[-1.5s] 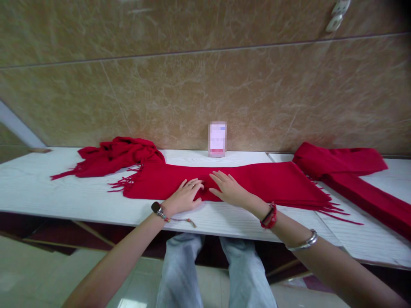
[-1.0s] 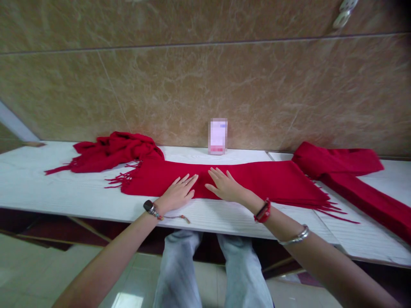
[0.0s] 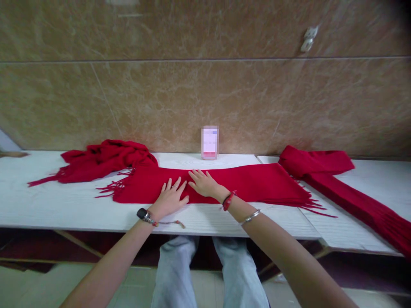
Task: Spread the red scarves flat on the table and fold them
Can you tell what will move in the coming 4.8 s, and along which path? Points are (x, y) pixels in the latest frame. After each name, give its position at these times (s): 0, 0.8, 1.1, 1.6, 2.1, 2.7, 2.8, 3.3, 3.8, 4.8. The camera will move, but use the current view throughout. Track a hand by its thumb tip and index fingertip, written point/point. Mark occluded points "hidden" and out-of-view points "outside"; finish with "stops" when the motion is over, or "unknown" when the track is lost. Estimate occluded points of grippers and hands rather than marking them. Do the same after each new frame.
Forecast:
right hand: (191, 184)/(191, 173) (215, 181)/(213, 170) (227, 179)/(225, 171) (248, 168)/(245, 160) (224, 199)/(220, 191) (181, 193)/(183, 181) (182, 194)/(183, 183) (182, 194)/(183, 183) (183, 194)/(183, 184) (219, 192)/(216, 185)

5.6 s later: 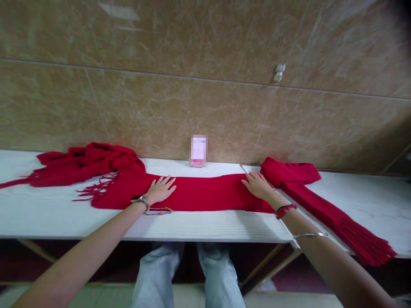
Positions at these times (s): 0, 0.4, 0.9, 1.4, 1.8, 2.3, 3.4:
left hand: (175, 187)/(175, 179) (173, 180)/(176, 177) (179, 179)/(179, 180) (178, 178)/(180, 178) (188, 213)/(190, 205) (187, 208)/(191, 210) (180, 208)/(178, 193)

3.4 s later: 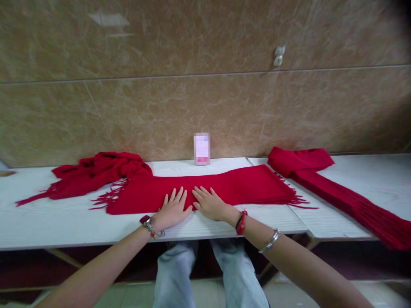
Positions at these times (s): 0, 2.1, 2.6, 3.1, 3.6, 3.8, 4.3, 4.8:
red fringed scarf: (202, 191) (202, 191) (203, 190) (201, 188) (203, 183) (211, 178) (256, 180) (252, 185)
left hand: (191, 207)/(188, 192) (185, 179)/(188, 177) (188, 178)/(189, 179) (189, 171)/(191, 171) (202, 155)/(202, 154) (215, 144)/(214, 144) (265, 148)/(263, 149) (266, 160)/(262, 163)
right hand: (196, 203)/(193, 191) (197, 211)/(193, 208) (191, 207)/(190, 209) (191, 204)/(190, 208) (204, 190)/(199, 188) (223, 179)/(213, 172) (292, 177)/(280, 172) (295, 192)/(282, 184)

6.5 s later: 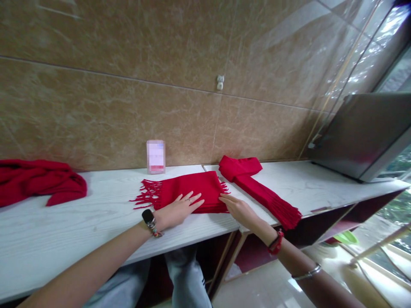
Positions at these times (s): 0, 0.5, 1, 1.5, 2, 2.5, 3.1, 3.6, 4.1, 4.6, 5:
red fringed scarf: (191, 191) (191, 190) (194, 195) (194, 195) (193, 197) (184, 199) (155, 202) (159, 199) stops
left hand: (179, 208)/(205, 203) (181, 212)/(204, 202) (203, 188)/(201, 179) (202, 189)/(198, 179) (197, 188)/(194, 181) (173, 198)/(174, 188) (127, 202)/(127, 194) (132, 196)/(132, 196) (127, 197)/(130, 195) (127, 195)/(130, 192) (126, 193)/(131, 191)
right hand: (228, 203)/(217, 198) (228, 204)/(219, 198) (215, 175)/(216, 169) (216, 174)/(212, 170) (205, 179)/(203, 173) (195, 189)/(193, 182) (169, 190)/(167, 183) (139, 227)/(135, 222) (122, 230)/(116, 230) (121, 227)/(113, 224) (127, 225)/(119, 224)

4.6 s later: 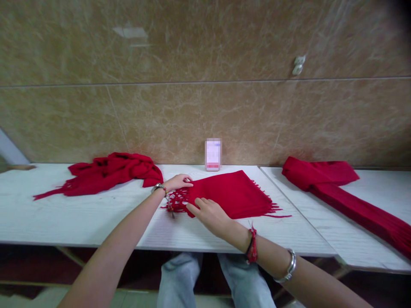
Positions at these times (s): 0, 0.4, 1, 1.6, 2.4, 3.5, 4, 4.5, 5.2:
red fringed scarf: (225, 194) (225, 194) (223, 193) (228, 191) (227, 192) (223, 197) (223, 202) (219, 202) (222, 200)
left hand: (193, 185)/(193, 183) (191, 183)/(194, 182) (191, 214)/(195, 202) (192, 206)/(197, 205) (193, 208)/(197, 209) (199, 217)/(199, 221) (207, 226)/(210, 227) (213, 231)/(212, 203) (193, 199)/(193, 195)
right hand: (196, 213)/(189, 209) (200, 212)/(193, 210) (209, 202)/(204, 199) (210, 203)/(208, 205) (217, 205)/(214, 205) (264, 200)/(254, 199) (269, 196)/(255, 190) (226, 197)/(222, 185) (204, 232)/(201, 232)

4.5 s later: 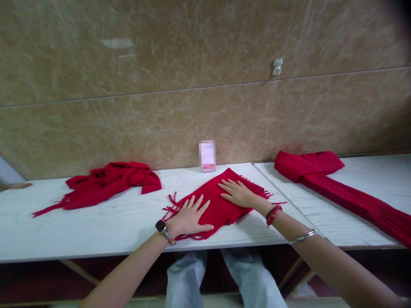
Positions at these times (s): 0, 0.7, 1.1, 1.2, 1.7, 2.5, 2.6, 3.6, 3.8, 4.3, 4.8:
red fringed scarf: (216, 201) (219, 199) (226, 195) (228, 194) (231, 197) (231, 195) (231, 195) (230, 195) (231, 196) (225, 190) (216, 167)
left hand: (212, 230)/(209, 203) (191, 201)/(191, 197) (195, 170)/(199, 171) (203, 167)/(207, 169) (214, 187)/(214, 177) (225, 205)/(216, 185) (222, 197)/(216, 182) (223, 191)/(223, 181) (219, 186)/(222, 177) (204, 179)/(210, 175) (177, 164)/(185, 159)
right hand: (222, 195)/(217, 185) (203, 231)/(199, 231) (227, 185)/(224, 187) (240, 182)/(238, 181) (227, 186)/(222, 181) (240, 189)/(236, 191) (247, 186)/(242, 187) (245, 200)/(246, 202) (248, 205)/(237, 196) (231, 202)/(220, 196) (229, 155)/(225, 150)

